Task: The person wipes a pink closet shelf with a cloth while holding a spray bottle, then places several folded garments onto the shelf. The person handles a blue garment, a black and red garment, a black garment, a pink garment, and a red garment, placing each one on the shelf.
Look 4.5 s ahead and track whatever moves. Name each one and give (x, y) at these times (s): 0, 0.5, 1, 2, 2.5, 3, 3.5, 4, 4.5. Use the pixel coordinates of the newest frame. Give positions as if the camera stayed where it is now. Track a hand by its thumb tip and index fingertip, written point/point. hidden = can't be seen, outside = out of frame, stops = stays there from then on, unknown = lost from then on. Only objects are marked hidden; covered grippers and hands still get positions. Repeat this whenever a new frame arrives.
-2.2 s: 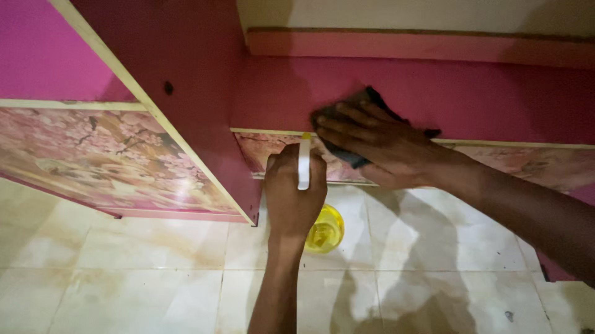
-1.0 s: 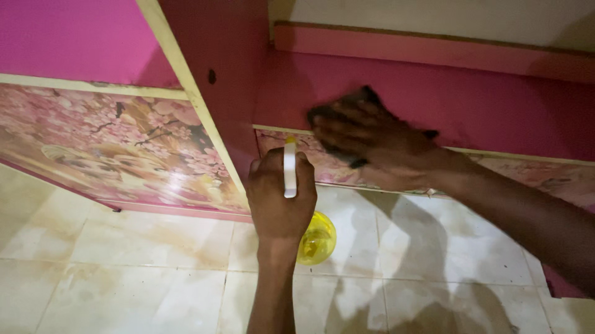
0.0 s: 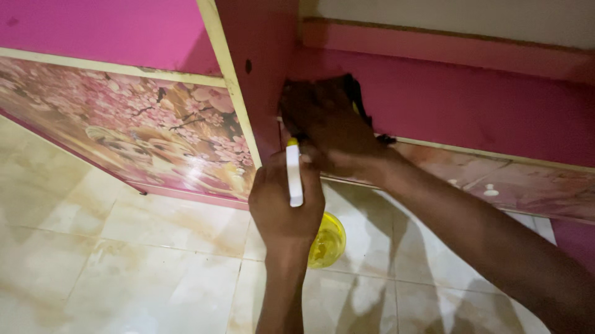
yellow spray bottle with white trigger head: (326, 237) (317, 241) (315, 245) (322, 252) (340, 249) (353, 250) (397, 248) (448, 240) (451, 235)
dark gray cleaning cloth: (325, 107) (319, 112) (322, 85) (397, 74) (366, 104) (351, 104) (433, 101) (558, 114) (540, 101)
left hand: (305, 159)/(303, 153) (286, 164)/(287, 156) (292, 170)/(285, 161) (305, 170)/(295, 160) (326, 166)/(320, 161) (340, 165)/(340, 166) (398, 169)/(395, 163) (488, 152)/(474, 154) (473, 154)/(464, 154)
right hand: (300, 148)/(287, 112) (283, 148)/(282, 92) (283, 100)/(275, 76) (360, 83)/(358, 70) (353, 136)/(333, 101) (330, 137)/(320, 107) (396, 127)/(388, 104) (520, 128)/(515, 104) (504, 113)/(501, 106)

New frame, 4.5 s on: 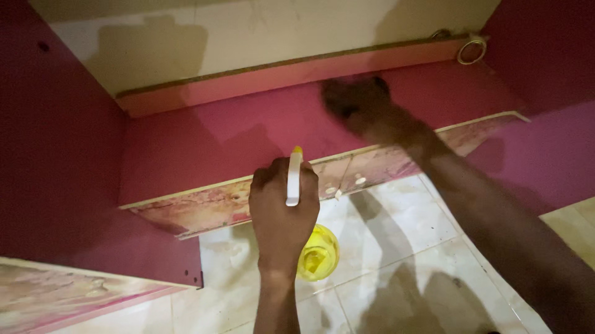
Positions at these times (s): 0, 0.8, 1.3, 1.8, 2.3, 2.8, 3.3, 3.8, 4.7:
yellow spray bottle with white trigger head: (318, 249) (359, 243) (393, 227) (399, 222) (402, 221) (418, 220) (434, 213) (442, 216) (449, 219)
dark gray cleaning cloth: (356, 96) (435, 91) (402, 103) (450, 95) (451, 77) (484, 80) (491, 90) (494, 97) (499, 81)
left hand: (307, 170)/(302, 171) (358, 167)/(353, 164) (395, 154)/(387, 152) (401, 148)/(393, 150) (406, 151)/(395, 140) (425, 152)/(417, 155) (440, 149)/(433, 148) (448, 149)/(444, 146) (456, 149)/(451, 134)
right hand: (337, 115)/(334, 108) (404, 98)/(402, 88) (382, 133)/(375, 109) (411, 107)/(411, 96) (414, 92)/(416, 78) (447, 84)/(448, 80) (460, 97)/(460, 87) (464, 97)/(468, 90) (468, 85)/(472, 83)

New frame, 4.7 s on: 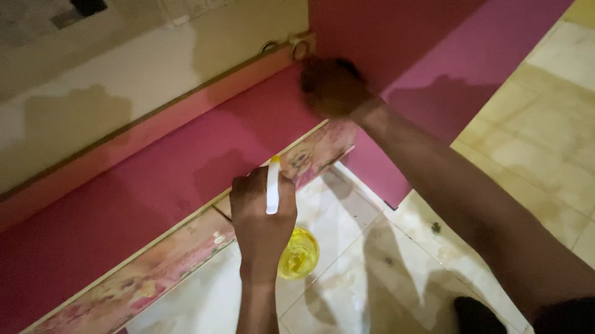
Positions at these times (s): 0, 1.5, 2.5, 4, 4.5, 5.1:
yellow spray bottle with white trigger head: (297, 250) (368, 236) (407, 189) (387, 188) (367, 186) (345, 174)
dark gray cleaning cloth: (332, 78) (471, 6) outside outside (404, 24) (377, 6)
left hand: (283, 177)/(272, 165) (380, 164)/(373, 161) (443, 94)/(432, 96) (398, 108)/(389, 113) (376, 111)/(366, 113) (345, 101)/(337, 96)
right hand: (307, 91)/(313, 87) (452, 75)/(452, 39) (516, 11)/outside (419, 37)/outside (374, 61)/(360, 36) (347, 23)/outside

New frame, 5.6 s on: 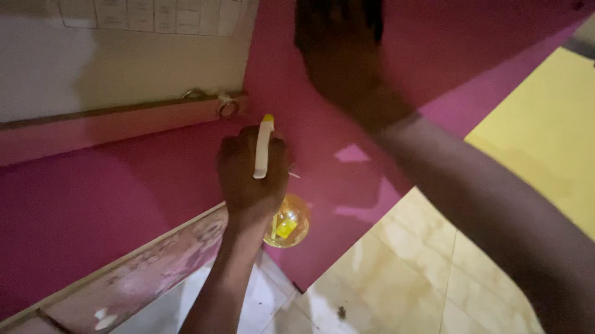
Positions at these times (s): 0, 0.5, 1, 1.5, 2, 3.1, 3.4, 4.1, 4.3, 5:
yellow spray bottle with white trigger head: (286, 218) (273, 213) (268, 217) (266, 244) (279, 332) outside outside outside outside outside
dark gray cleaning cloth: (340, 20) (317, 15) (296, 25) (282, 96) (342, 193) (315, 185) (290, 224) (303, 251) (336, 214) (314, 251)
left hand: (279, 143)/(275, 142) (255, 146)/(253, 144) (253, 142)/(255, 146) (256, 163)/(259, 163) (288, 245)/(283, 240) (288, 273)/(280, 267) (293, 275)/(284, 267) (290, 288)/(280, 281) (295, 290)/(286, 283) (297, 292)/(294, 288)
right hand: (303, 34)/(307, 6) (299, 49)/(279, 11) (287, 44)/(272, 10) (262, 123)/(247, 104) (335, 229)/(316, 206) (301, 217)/(303, 193) (286, 261)/(282, 236) (312, 287)/(300, 262) (337, 255)/(329, 228) (323, 294)/(317, 274)

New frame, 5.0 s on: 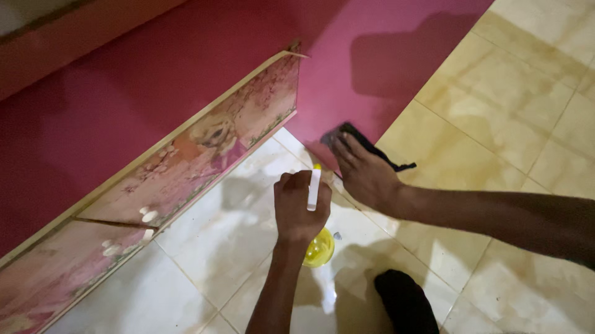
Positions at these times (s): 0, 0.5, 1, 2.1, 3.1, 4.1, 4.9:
yellow spray bottle with white trigger head: (318, 245) (302, 244) (291, 257) (292, 249) (270, 222) (263, 230) (270, 238)
dark gray cleaning cloth: (349, 142) (310, 124) (342, 159) (349, 162) (285, 79) (282, 79) (280, 128)
left hand: (324, 186)/(320, 183) (301, 186)/(298, 184) (285, 200)/(281, 195) (283, 193)/(277, 186) (256, 157)/(250, 147) (240, 171)/(231, 164) (249, 179)/(242, 170)
right hand: (358, 185)/(354, 165) (310, 158)/(305, 141) (358, 194)/(351, 179) (355, 192)/(353, 195) (276, 86)/(284, 65) (273, 106)/(284, 76) (283, 135)/(287, 109)

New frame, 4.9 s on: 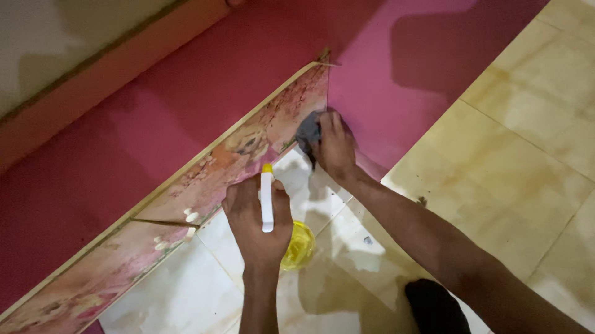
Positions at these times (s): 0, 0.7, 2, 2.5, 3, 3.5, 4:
yellow spray bottle with white trigger head: (297, 243) (291, 250) (269, 266) (248, 297) (228, 315) (220, 310) (213, 315)
dark gray cleaning cloth: (311, 133) (291, 150) (253, 168) (229, 174) (249, 156) (230, 157) (250, 138)
left hand: (279, 186)/(272, 177) (272, 194)/(264, 182) (242, 219)/(237, 213) (219, 253)/(213, 243) (198, 261)/(191, 252) (189, 253)/(181, 243) (180, 264)/(173, 254)
right hand: (314, 139)/(318, 114) (294, 161)/(287, 150) (257, 182)/(252, 169) (230, 194)/(218, 177) (265, 169)/(257, 144) (226, 163)/(227, 141) (250, 145)/(252, 126)

